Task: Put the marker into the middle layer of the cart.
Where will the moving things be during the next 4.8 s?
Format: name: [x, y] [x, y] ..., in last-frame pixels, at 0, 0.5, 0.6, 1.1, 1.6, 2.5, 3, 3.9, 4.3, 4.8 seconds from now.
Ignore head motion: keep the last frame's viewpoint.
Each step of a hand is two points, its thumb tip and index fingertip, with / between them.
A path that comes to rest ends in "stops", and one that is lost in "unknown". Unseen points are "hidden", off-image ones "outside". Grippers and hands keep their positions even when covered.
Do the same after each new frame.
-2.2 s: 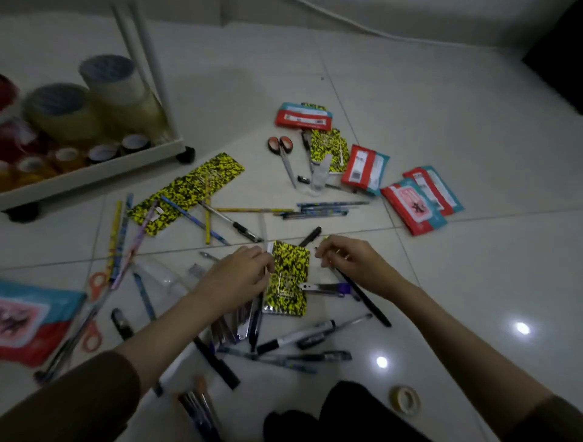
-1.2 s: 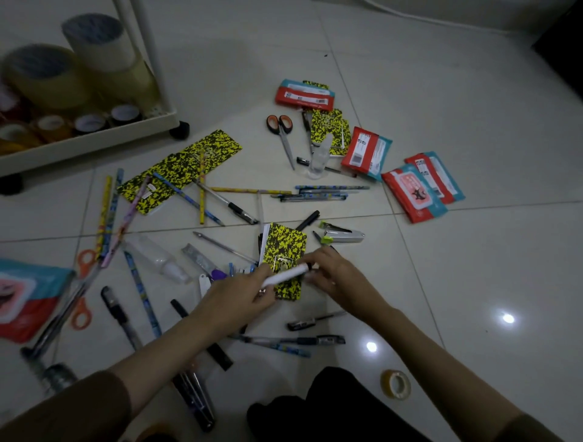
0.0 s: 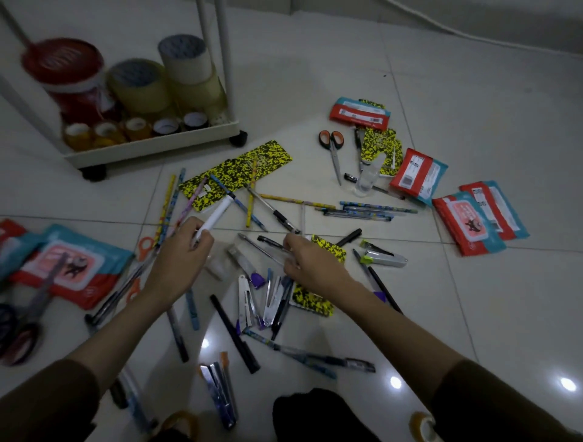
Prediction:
white marker with black cap: [212, 219] [117, 206] [101, 173] outside outside outside outside outside outside hidden
clear pen with black cap: [281, 246] [224, 209] [201, 174] outside outside outside outside outside stops
thin uncapped clear pen: [262, 251] [241, 191] [212, 149] outside hidden hidden hidden outside stops
left hand: [205, 230]/[204, 239] [115, 218]/[122, 226] [97, 194]/[112, 197] outside outside outside outside [50, 205]/[69, 201] [133, 290]/[136, 286] [170, 301]/[172, 288]
right hand: [286, 259]/[287, 248] [244, 221]/[247, 217] [226, 196]/[228, 196] outside outside outside outside [158, 170]/[151, 177] [206, 240]/[200, 241] [246, 256]/[241, 258]

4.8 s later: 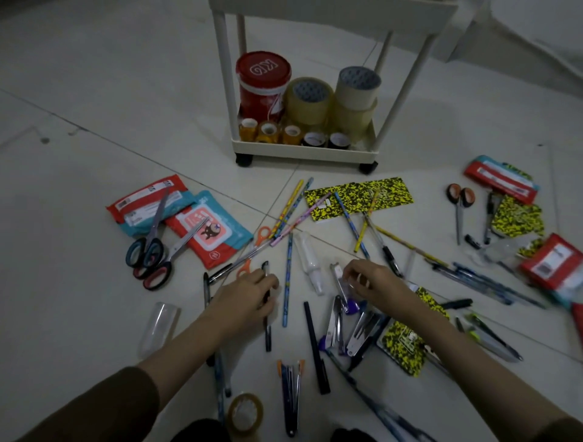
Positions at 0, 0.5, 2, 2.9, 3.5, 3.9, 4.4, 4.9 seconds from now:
black capped ballpoint pen: [267, 306] [264, 305] [259, 255] outside outside outside hidden hidden
clear gel pen with black grip: [239, 262] [239, 262] [271, 248] outside outside outside hidden hidden
white gel pen with black grip: [384, 249] [384, 249] [374, 226] [354, 77] outside outside outside outside
left hand: [276, 293]/[278, 282] [276, 297]/[272, 279] [275, 235]/[280, 236] outside [295, 58]/outside [294, 60]/outside [303, 38]/outside [300, 35]/outside
right hand: [350, 281]/[345, 280] [348, 313]/[342, 308] [372, 245]/[369, 235] outside outside outside outside outside

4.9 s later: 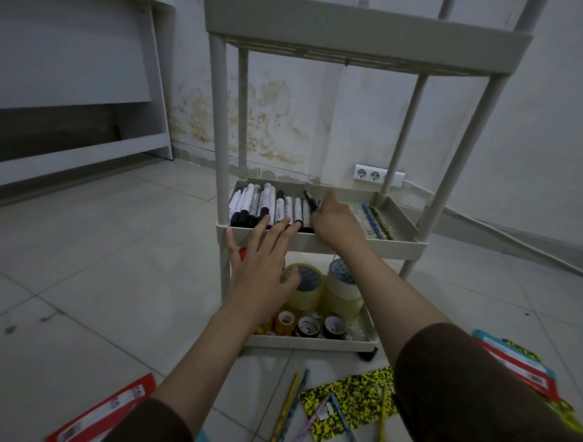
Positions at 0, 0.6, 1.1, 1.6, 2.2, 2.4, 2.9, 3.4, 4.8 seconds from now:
pair of black and clear pens: outside outside outside outside outside outside outside outside [325, 247]
solid black felt pen: outside outside outside outside outside outside outside outside [375, 265]
left hand: [296, 263]/[297, 215] [239, 301]/[248, 265] outside outside outside outside outside outside [297, 266]/[318, 281]
right hand: [318, 210]/[324, 203] [317, 211]/[317, 214] outside outside outside outside outside outside [377, 260]/[359, 261]

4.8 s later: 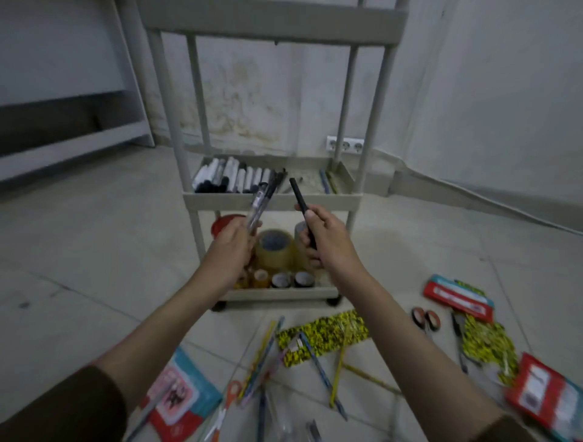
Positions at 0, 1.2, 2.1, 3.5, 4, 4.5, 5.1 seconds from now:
pair of black and clear pens: [263, 200] [285, 181] [285, 181] hidden hidden hidden hidden
solid black felt pen: [303, 211] [312, 166] hidden hidden hidden hidden hidden
small yellow and black notebook: outside outside outside outside outside [340, 392] [365, 406]
black pen with clip cap: outside outside outside outside outside outside [380, 423]
left hand: [245, 219]/[261, 228] [273, 182]/[272, 178] [274, 182]/[270, 177] outside [391, 434]/[379, 437] [327, 370]/[321, 369] [388, 406]/[397, 435]
right hand: [309, 209]/[296, 211] [307, 172]/[308, 176] [289, 177]/[289, 176] outside outside outside [398, 421]/[397, 406]

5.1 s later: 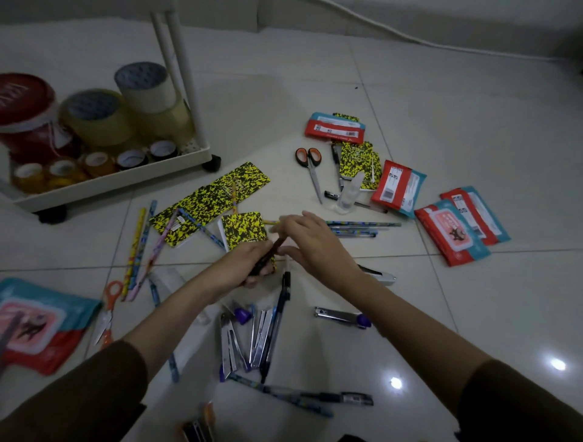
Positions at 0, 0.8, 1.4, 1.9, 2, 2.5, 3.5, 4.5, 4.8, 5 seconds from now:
black pen with clip cap: [268, 256] [254, 259] [236, 258] [212, 215] [202, 181] [98, 126] outside outside hidden hidden
frosted pen with black cap: [287, 278] [309, 283] [291, 304] [252, 200] [235, 172] [135, 124] outside outside hidden hidden
dark retractable pen: [274, 335] [274, 335] [274, 335] [231, 227] [204, 192] [65, 87] outside outside hidden hidden
left hand: [272, 240]/[282, 259] [260, 270]/[258, 274] [238, 267]/[245, 272] [215, 221]/[231, 201] [211, 200]/[223, 170] [130, 155]/[86, 109] [1, 83]/outside [7, 89]/outside [6, 87]/outside outside
right hand: [283, 248]/[280, 237] [309, 289]/[290, 283] [278, 308]/[279, 296] [240, 193]/[240, 183] [223, 167]/[218, 165] [108, 132]/[96, 109] outside outside outside outside

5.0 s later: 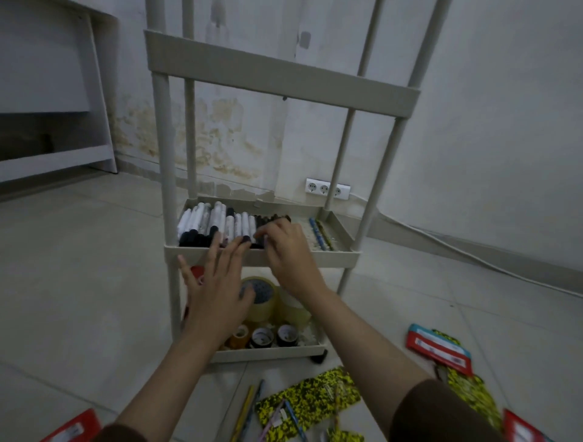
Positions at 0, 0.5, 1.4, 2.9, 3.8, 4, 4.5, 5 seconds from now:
gel pen with black clip: [449, 398] [449, 398] [449, 398] outside outside outside outside [281, 328]
clear pen with dark cap: hidden hidden outside outside outside outside outside [296, 358]
pair of clear bluish pens: outside outside outside outside outside outside outside [301, 339]
left hand: [247, 279]/[247, 239] [371, 349]/[379, 352] [435, 440]/[458, 427] [346, 421]/[365, 441] outside outside outside [288, 334]/[314, 334]
right hand: [269, 238]/[260, 233] [433, 418]/[417, 414] outside/[457, 432] outside outside outside outside [293, 352]/[294, 329]

